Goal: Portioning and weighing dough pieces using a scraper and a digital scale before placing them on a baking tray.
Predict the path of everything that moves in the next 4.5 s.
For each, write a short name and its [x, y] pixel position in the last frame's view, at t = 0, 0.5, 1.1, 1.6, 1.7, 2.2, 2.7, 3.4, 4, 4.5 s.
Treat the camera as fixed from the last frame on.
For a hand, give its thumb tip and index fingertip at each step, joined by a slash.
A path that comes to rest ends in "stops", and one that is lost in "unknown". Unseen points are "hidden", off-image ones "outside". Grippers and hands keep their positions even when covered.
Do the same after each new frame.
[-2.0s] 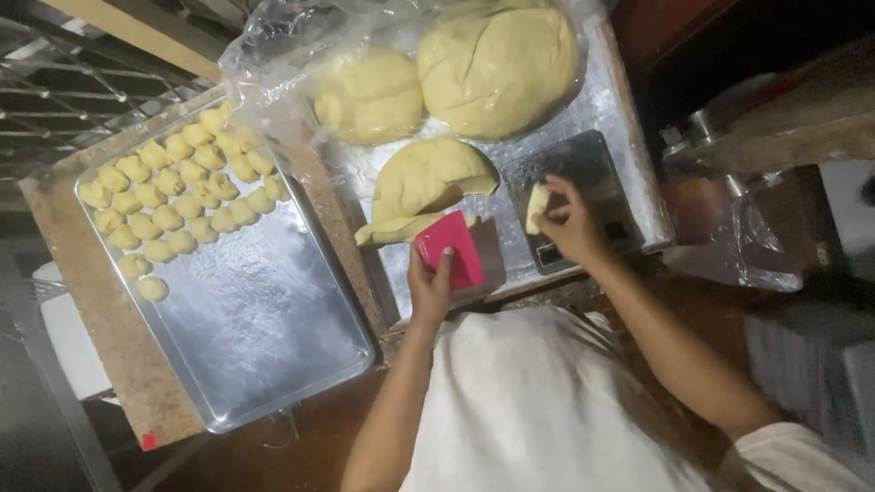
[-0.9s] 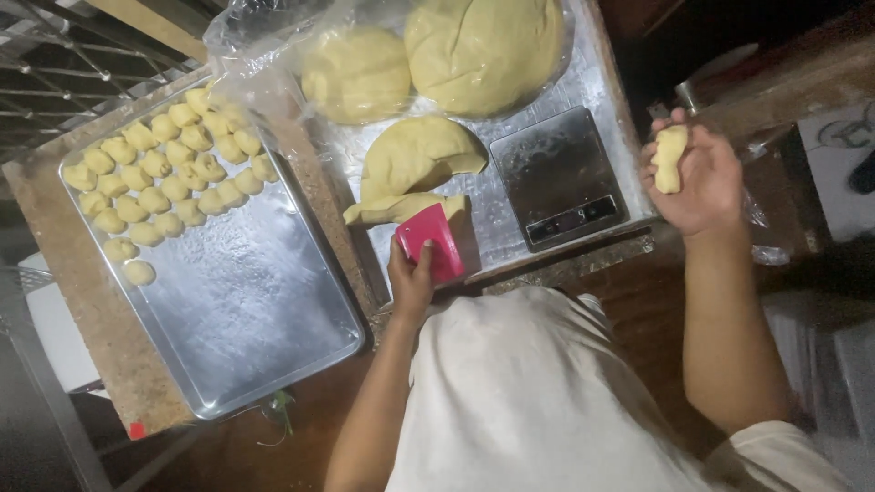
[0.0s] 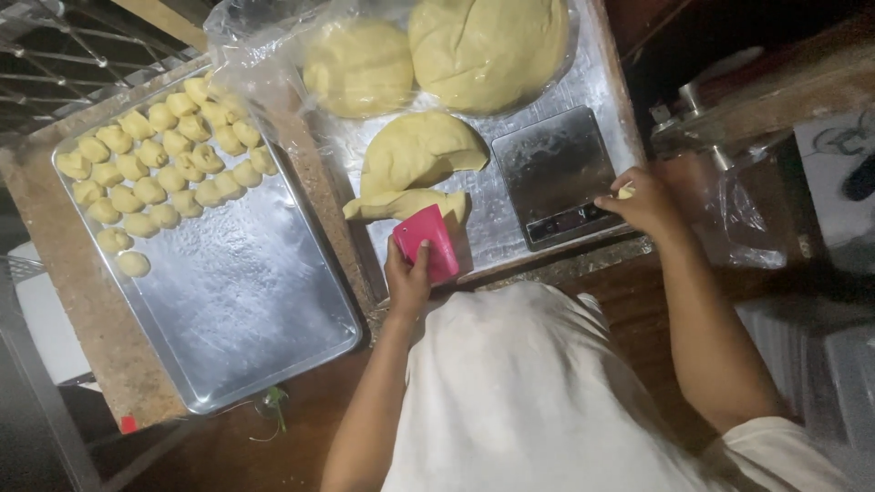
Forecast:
pink dough scraper: [427, 245] [426, 243] [430, 240] [414, 245] [421, 238] [447, 216] [467, 194] [473, 197] [452, 225] [451, 228]
small dough piece: [625, 193] [622, 202] [581, 175] [566, 157] stops
left hand: [428, 241]/[414, 230] [427, 240]/[415, 229] [430, 237]/[418, 226] [412, 244]/[401, 232] [421, 236]/[410, 226] [449, 216]/[441, 208] [462, 209]/[458, 198] [463, 219]/[461, 202] [455, 249]/[444, 231] [454, 247]/[443, 235]
right hand: [596, 205]/[615, 191] [601, 205]/[613, 211] [574, 173]/[565, 159] [590, 139]/[586, 108] [535, 179]/[531, 158] [469, 207]/[466, 200] [481, 216]/[478, 211] [485, 219]/[480, 211] [575, 157]/[579, 155] [572, 175]/[577, 159]

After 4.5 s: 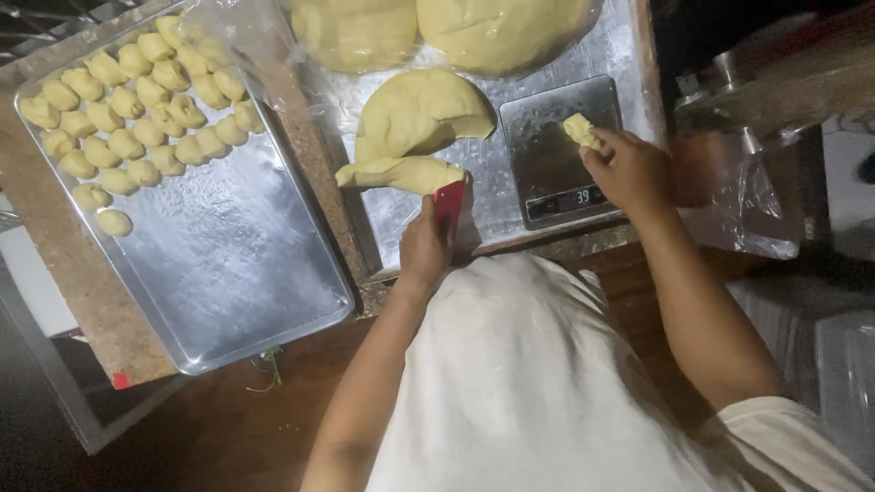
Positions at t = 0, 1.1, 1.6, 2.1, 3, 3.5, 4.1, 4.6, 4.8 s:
pink dough scraper: [450, 204] [455, 202] [450, 201] [444, 204] [230, 302] [198, 334] [200, 322] [359, 224] [436, 185]
small dough piece: [582, 131] [582, 131] [572, 123] [558, 126] [237, 212] [128, 219] [142, 216] stops
left hand: [451, 224]/[441, 210] [455, 211]/[448, 204] [447, 211]/[441, 202] [445, 212]/[437, 208] [226, 304]/[225, 299] [199, 334]/[187, 337] [199, 323]/[192, 326] [358, 231]/[349, 223] [433, 220]/[426, 202]
right hand: [585, 152]/[592, 134] [606, 169]/[583, 133] [569, 108]/[567, 89] [557, 140]/[553, 113] [228, 238]/[218, 206] [106, 246]/[92, 221] [125, 241]/[92, 208] [452, 196]/[455, 176] [463, 196]/[459, 169]

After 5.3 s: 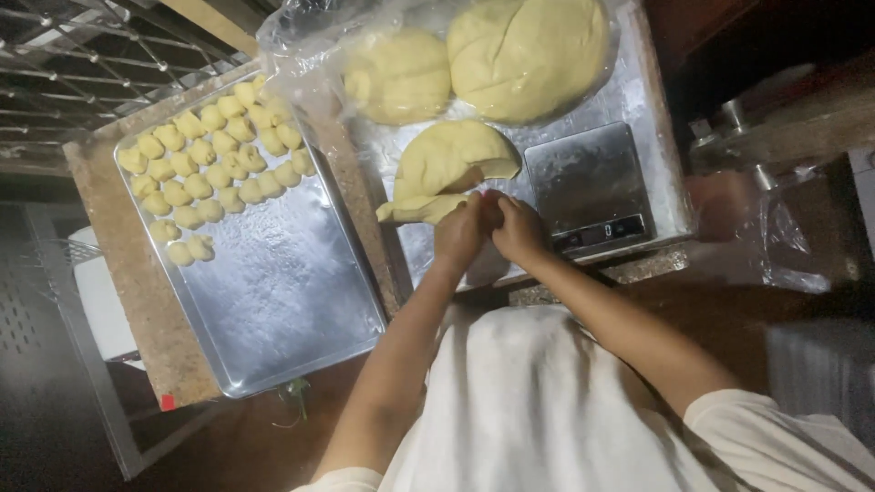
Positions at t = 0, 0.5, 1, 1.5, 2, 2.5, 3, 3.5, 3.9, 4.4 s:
pink dough scraper: [484, 202] [466, 241] [454, 254] [453, 253] [592, 198] [549, 189] [420, 249] [428, 250] [535, 214] [490, 229]
left hand: [481, 224]/[479, 205] [467, 237]/[456, 224] [456, 251]/[445, 237] [455, 251]/[451, 245] [575, 210]/[577, 203] [547, 204]/[552, 189] [417, 259]/[415, 255] [426, 258]/[423, 257] [525, 239]/[520, 223] [593, 203]/[592, 198]
right hand: [499, 226]/[495, 209] [576, 179]/[584, 155] [507, 216]/[504, 195] [504, 224]/[504, 212] [584, 211]/[594, 210] [528, 262]/[539, 261] [452, 225]/[472, 217] [575, 158]/[575, 150] [566, 207]/[586, 201] [569, 220]/[573, 219]

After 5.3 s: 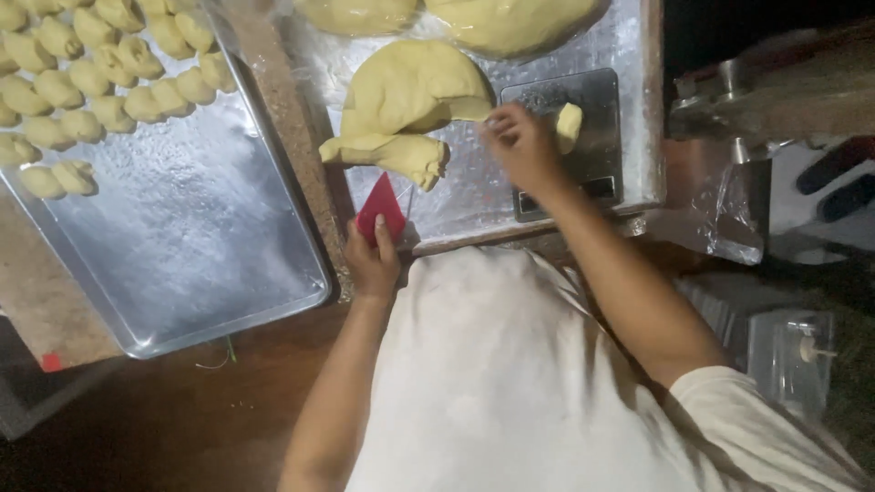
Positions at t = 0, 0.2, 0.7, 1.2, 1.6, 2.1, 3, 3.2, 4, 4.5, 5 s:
small dough piece: [567, 127] [564, 133] [557, 158] [565, 151] [565, 154] [617, 95] [631, 171] [625, 184] [630, 166] [589, 117] [593, 112]
right hand: [479, 134]/[492, 122] [572, 97]/[572, 92] [549, 150]/[548, 149] [578, 138]/[586, 102] [558, 181]/[553, 130] [599, 117]/[616, 66] [598, 169]/[616, 176] [597, 195]/[622, 190] [611, 172]/[619, 158] [565, 134]/[592, 72] [641, 114]/[644, 87]

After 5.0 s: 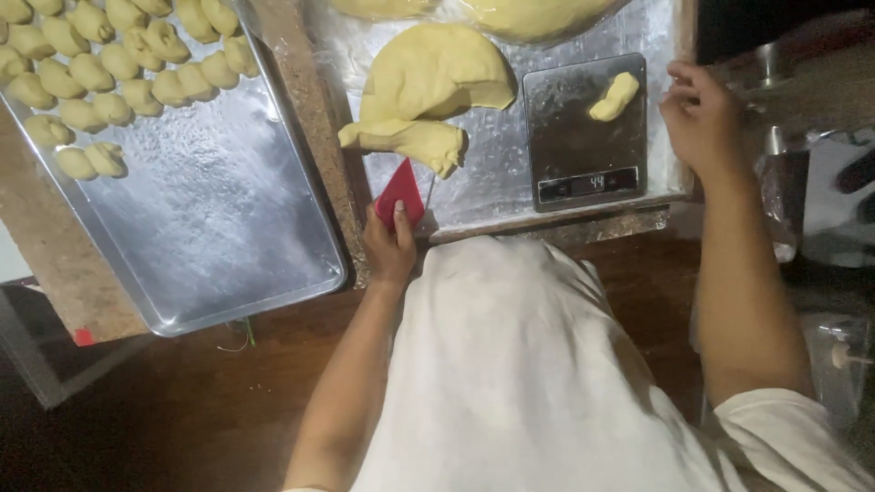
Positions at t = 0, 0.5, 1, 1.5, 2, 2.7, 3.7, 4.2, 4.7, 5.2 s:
small dough piece: [615, 97] [611, 105] [653, 72] [650, 69] [571, 136] [566, 140] [651, 172] [649, 170] [655, 169] [654, 163]
right hand: [667, 99]/[671, 70] [633, 127]/[611, 81] [664, 91]/[673, 40] [651, 82]/[668, 44] [619, 142]/[651, 101] [564, 159]/[555, 131] [617, 185]/[645, 176] [614, 188]/[641, 175] [619, 180]/[648, 176] [621, 165]/[644, 171]

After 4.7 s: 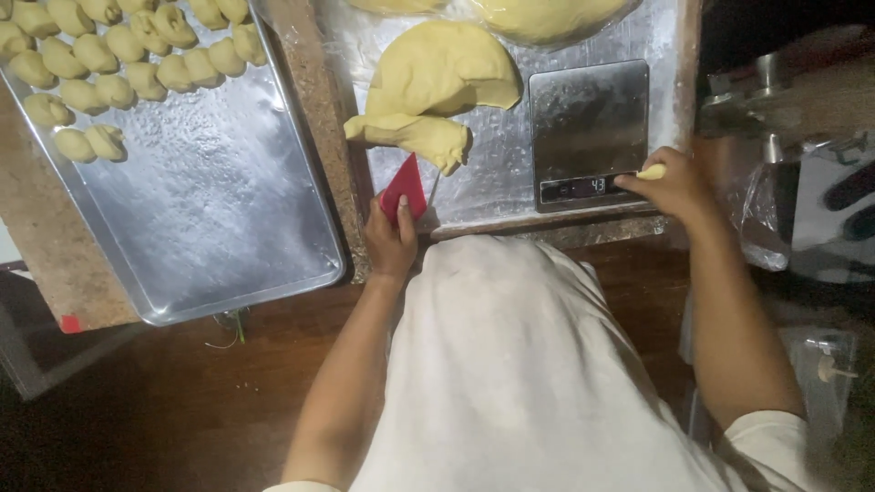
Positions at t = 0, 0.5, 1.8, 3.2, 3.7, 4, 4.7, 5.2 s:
pink dough scraper: [403, 189] [404, 189] [416, 185] [473, 154] [469, 151] [466, 153] stops
small dough piece: [652, 172] [652, 166] [591, 121] stops
left hand: [403, 203]/[394, 194] [402, 203]/[393, 194] [413, 195]/[408, 189] [459, 174]/[456, 167] [456, 176]/[454, 168] [456, 172]/[451, 166] [449, 176]/[448, 168] [445, 176]/[444, 162]
right hand: [618, 181]/[646, 178] [620, 166]/[643, 173] [632, 138]/[633, 118] [478, 168]/[479, 170] [566, 154]/[561, 155] [601, 122]/[621, 123] [632, 150]/[597, 129] [621, 150]/[588, 127]

